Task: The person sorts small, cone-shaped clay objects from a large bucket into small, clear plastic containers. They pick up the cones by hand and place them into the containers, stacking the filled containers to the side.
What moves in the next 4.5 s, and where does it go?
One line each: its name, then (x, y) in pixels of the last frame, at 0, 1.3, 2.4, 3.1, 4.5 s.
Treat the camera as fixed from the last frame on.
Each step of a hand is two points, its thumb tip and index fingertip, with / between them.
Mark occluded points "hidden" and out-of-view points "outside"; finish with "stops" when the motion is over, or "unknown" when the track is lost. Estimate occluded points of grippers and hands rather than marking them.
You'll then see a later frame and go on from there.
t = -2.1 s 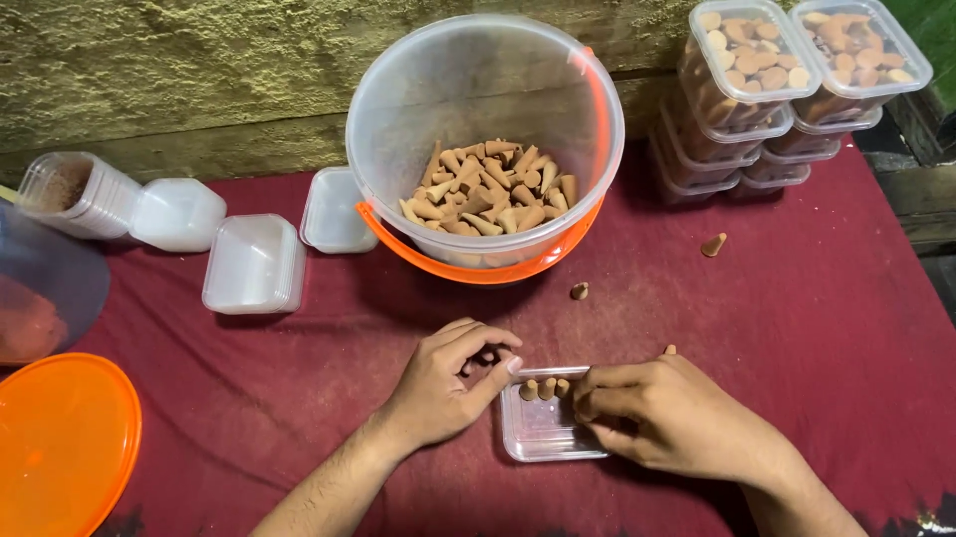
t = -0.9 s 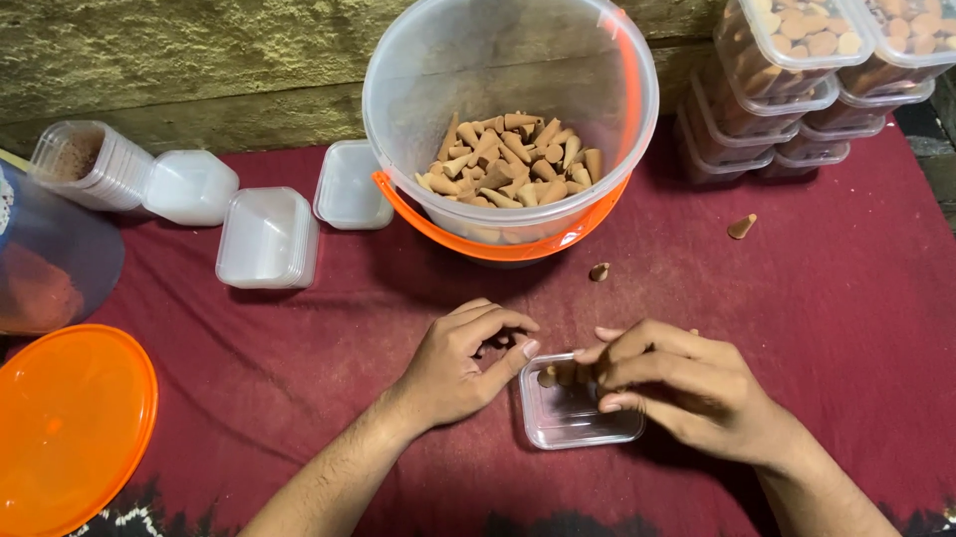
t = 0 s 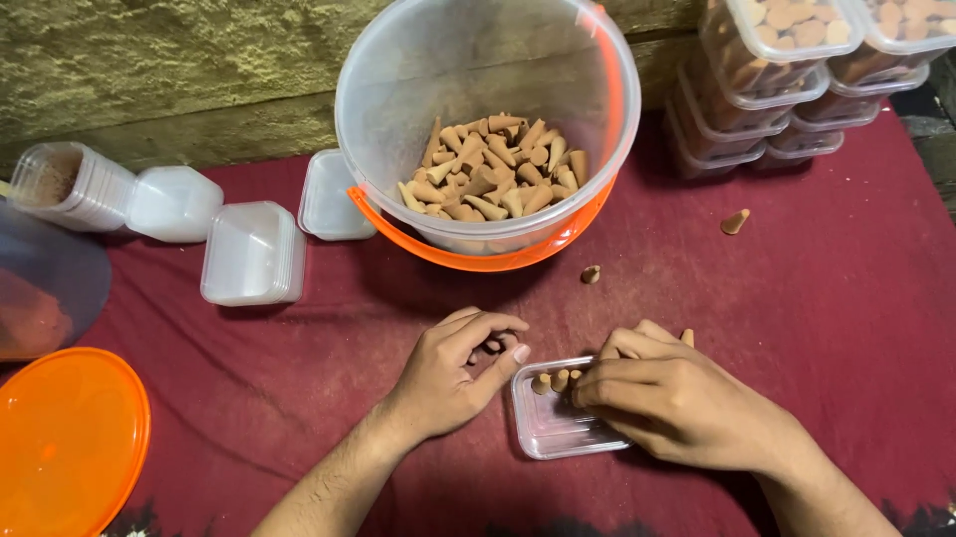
small brown clay cone: (592, 274) (593, 277) (548, 415) (567, 414) hidden
tan clay cone: (735, 222) hidden (750, 224) (717, 234) hidden
left hand: (524, 350)/(525, 332) (593, 285)/(609, 269) (554, 427)/(549, 416) (566, 422)/(567, 413) (532, 351)/(536, 319)
right hand: (589, 415)/(573, 408) (778, 224)/(757, 223) (732, 224)/(737, 220) (712, 233)/(714, 231) (560, 429)/(542, 407)

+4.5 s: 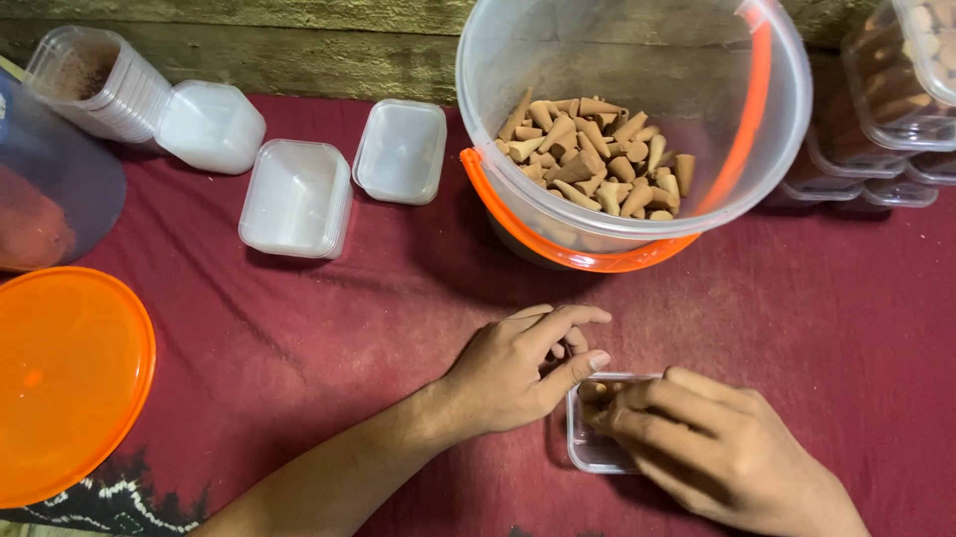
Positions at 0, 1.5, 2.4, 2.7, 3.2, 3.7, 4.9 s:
small clear plastic container: (612, 424) (626, 423) (607, 427) (599, 426) (599, 426) (592, 425) (610, 430)
left hand: (600, 358)/(606, 324) (629, 483)/(592, 441) (614, 446)/(564, 450) (610, 437)/(567, 449) (611, 519)/(581, 450) (606, 499)/(562, 441) outside/(569, 452)
right hand: (624, 446)/(605, 420) (684, 464)/(659, 458) (590, 521)/(598, 464) (575, 520)/(606, 464) (608, 530)/(590, 462) (592, 531)/(592, 450) (635, 444)/(641, 419)

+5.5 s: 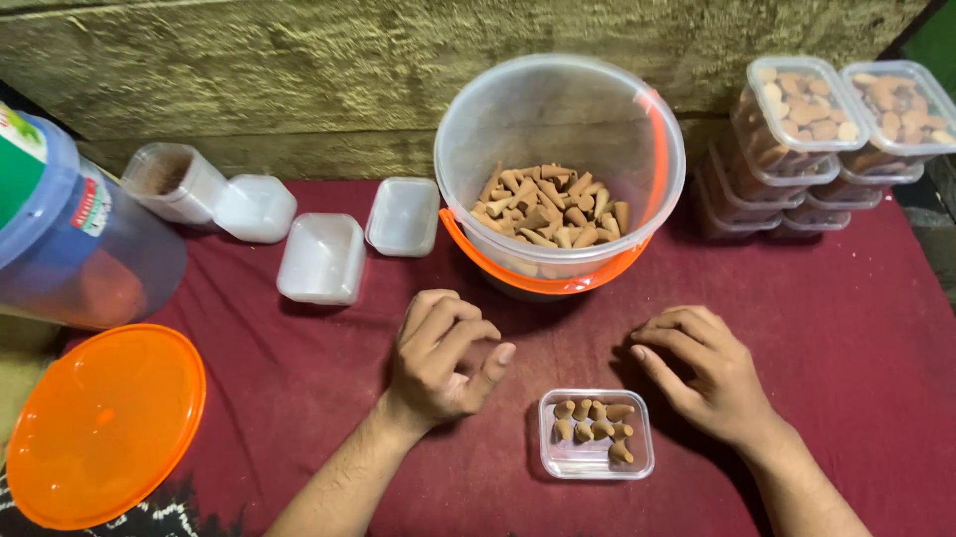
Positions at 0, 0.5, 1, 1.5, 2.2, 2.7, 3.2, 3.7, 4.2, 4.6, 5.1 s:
handful of clay cones: hidden hidden hidden hidden hidden (577, 206) (637, 390) (594, 375) (541, 332) (543, 337) (553, 350)
left hand: (507, 346)/(490, 341) (560, 216)/(595, 196) (554, 246)/(617, 239) (568, 287)/(599, 247) (581, 264)/(598, 245) (578, 222)/(597, 208) (652, 404)/(669, 378) (617, 390)/(623, 351) (565, 342)/(565, 309) (569, 347)/(568, 313) (578, 359)/(584, 327)
right hand: (636, 352)/(635, 342) (640, 348)/(636, 335) (644, 337)/(643, 326) (641, 346)/(639, 338) (636, 347)/(636, 339) (641, 347)/(637, 337) (668, 386)/(663, 364) (638, 408)/(621, 375) (632, 459)/(614, 452) (619, 464)/(610, 461) (631, 443)/(621, 439)

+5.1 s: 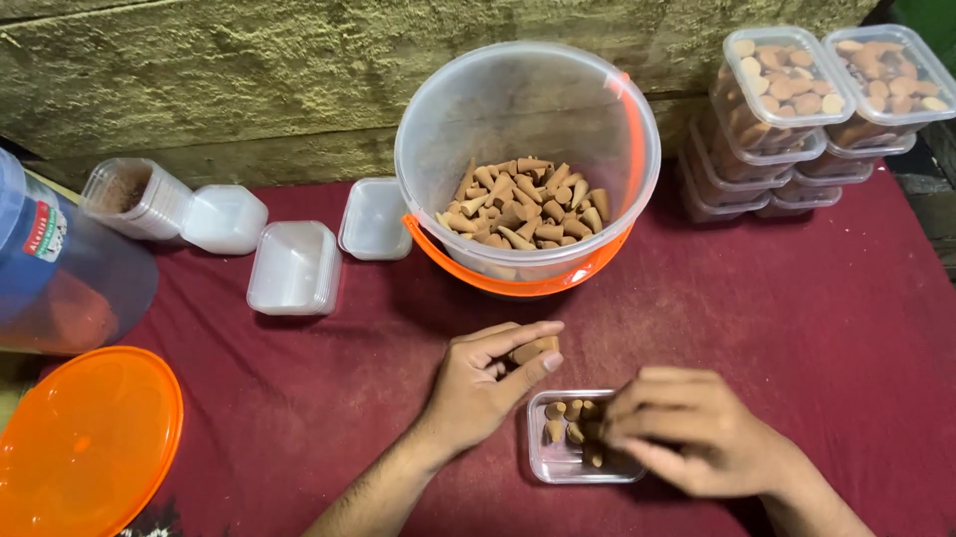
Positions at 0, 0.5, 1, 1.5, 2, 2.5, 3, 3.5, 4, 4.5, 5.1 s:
handful of clay cones: (532, 351) (564, 382) (528, 349) (521, 349) (532, 357) (554, 382) (571, 422) (560, 397) (548, 371) (577, 411) (580, 415)
left hand: (558, 360)/(563, 325) (563, 398)/(591, 349) (546, 360)/(556, 331) (537, 352)/(547, 358) (548, 361)/(543, 377) (568, 399)/(544, 399) (588, 448)/(550, 414) (511, 358)/(526, 338) (539, 369)/(547, 363) (573, 420)/(561, 381) (551, 380)/(557, 370)
right hand: (614, 446)/(605, 442) (598, 403)/(600, 382) (623, 396)/(587, 371) (612, 453)/(606, 434) (587, 460)/(572, 450) (589, 450)/(594, 441) (592, 421)/(586, 412) (567, 472)/(545, 457) (564, 469)/(557, 458) (585, 427)/(588, 405) (592, 429)/(591, 413)

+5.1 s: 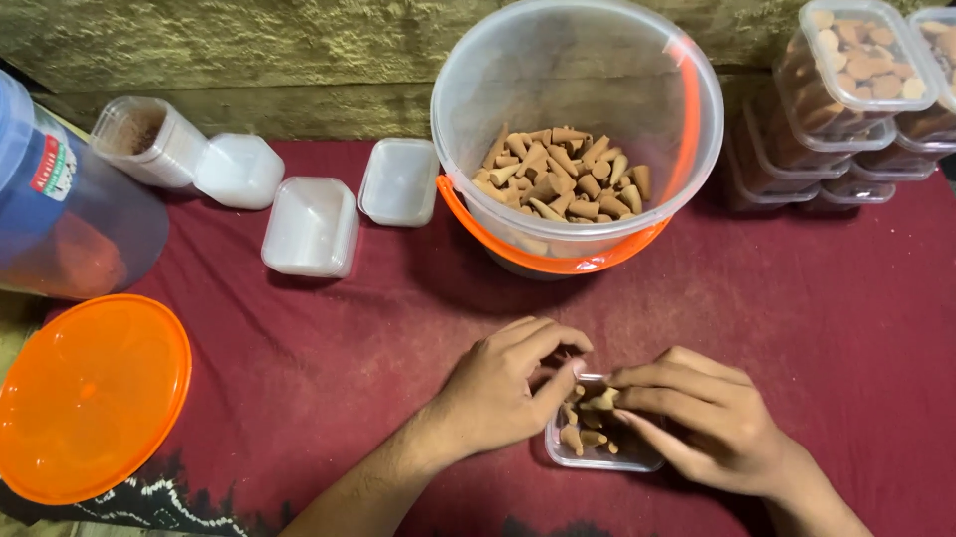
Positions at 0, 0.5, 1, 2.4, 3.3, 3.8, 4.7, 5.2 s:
handful of clay cones: (600, 400) (571, 399) (641, 392) (625, 396) stops
left hand: (577, 363)/(585, 353) (574, 357)/(583, 344) (579, 367)/(586, 351) (555, 331)/(556, 331) (554, 332)/(542, 327) (558, 335)/(547, 327) (555, 336)/(546, 316) (553, 338)/(540, 319)
right hand: (618, 416)/(619, 400) (589, 423)/(576, 401) (647, 401)/(643, 386) (691, 354)/(687, 338) (569, 228)/(576, 229) (590, 224)/(582, 228) (589, 234)/(595, 231) (597, 234)/(585, 247)

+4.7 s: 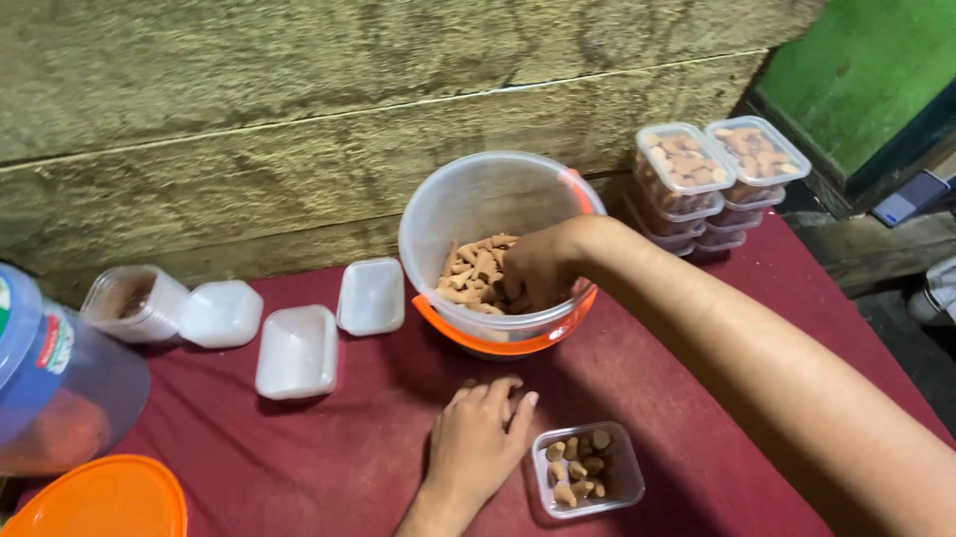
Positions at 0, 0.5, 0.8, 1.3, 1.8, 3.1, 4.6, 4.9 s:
right hand: (537, 307)/(541, 304) (543, 307)/(537, 319) (551, 309)/(548, 318) (551, 305)/(551, 316) (551, 306)/(550, 317) (549, 322)/(543, 327) (552, 318)/(547, 332) (548, 325)/(553, 329)

